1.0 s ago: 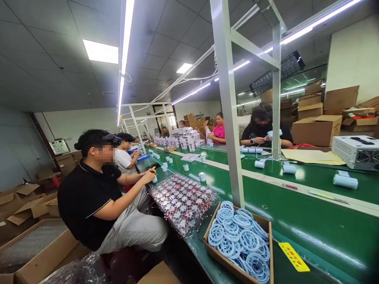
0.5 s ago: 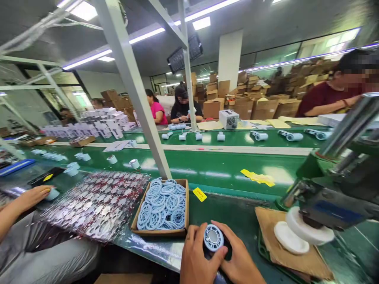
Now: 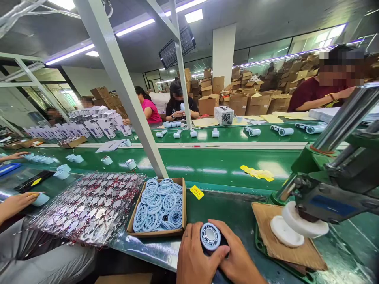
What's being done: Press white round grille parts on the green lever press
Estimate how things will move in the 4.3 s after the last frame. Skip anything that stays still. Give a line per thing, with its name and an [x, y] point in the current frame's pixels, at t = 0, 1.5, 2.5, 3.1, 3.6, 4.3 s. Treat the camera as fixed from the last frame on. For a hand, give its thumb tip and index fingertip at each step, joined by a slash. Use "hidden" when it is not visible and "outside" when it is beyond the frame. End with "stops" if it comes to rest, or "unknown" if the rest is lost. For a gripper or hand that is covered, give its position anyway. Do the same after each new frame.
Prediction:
light blue round housing with grille: [210, 237] [210, 234] [210, 233] [210, 236] [210, 231] [286, 229]
left hand: [217, 247]/[203, 225] [210, 241]/[202, 224] [214, 242]/[203, 225] [215, 239]/[202, 226] [217, 239]/[203, 223] [300, 242]/[278, 213]
right hand: [217, 252]/[207, 223] [212, 244]/[209, 220] [213, 245]/[209, 221] [215, 248]/[209, 224] [216, 249]/[210, 219] unknown

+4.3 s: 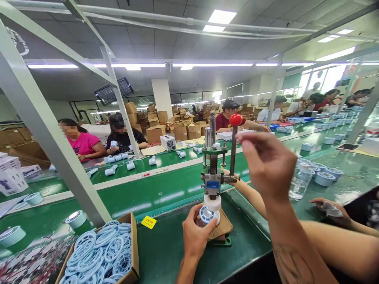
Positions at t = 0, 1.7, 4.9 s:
press lever with red knob: [234, 146] [236, 163] hidden
light blue round housing with metal disc: [76, 219] [76, 219] [154, 202]
left hand: [214, 218]/[204, 206] [217, 217]/[210, 199] [162, 268]/[164, 254]
right hand: [243, 143]/[239, 137] [243, 130]/[231, 127] [154, 208]/[159, 194]

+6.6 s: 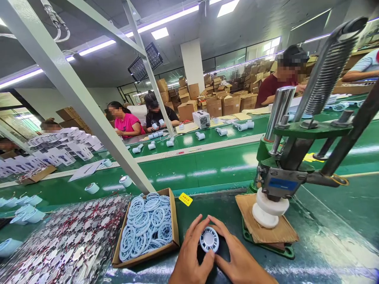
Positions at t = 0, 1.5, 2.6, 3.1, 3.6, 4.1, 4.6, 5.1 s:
press lever with red knob: [352, 136] [352, 136] [352, 136] [344, 141] [371, 136] [371, 266] outside [346, 138]
light blue round housing with metal disc: [208, 241] [209, 243] [238, 222] [264, 210] [265, 215] [266, 220] [264, 218] [264, 217]
light blue grille ring: [208, 240] [209, 241] [239, 219] [264, 208] [265, 212] [266, 217] [264, 215] [264, 215]
left hand: [208, 251]/[207, 222] [211, 254]/[203, 230] [244, 233]/[232, 211] [272, 223]/[255, 198] unknown
right hand: [214, 254]/[210, 219] [214, 256]/[207, 228] [301, 229]/[287, 208] outside/[340, 48] outside outside unknown

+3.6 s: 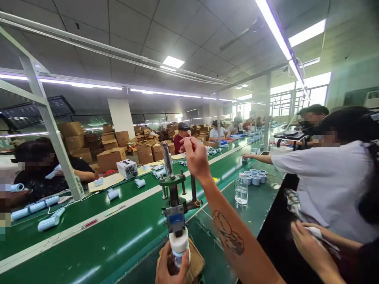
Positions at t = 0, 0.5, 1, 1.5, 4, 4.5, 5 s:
press lever with red knob: [193, 181] [212, 246] [202, 213] [195, 180] hidden hidden [197, 170]
right hand: [186, 140]/[178, 144] outside [219, 261]/[206, 264] [186, 145]/[180, 147] unknown

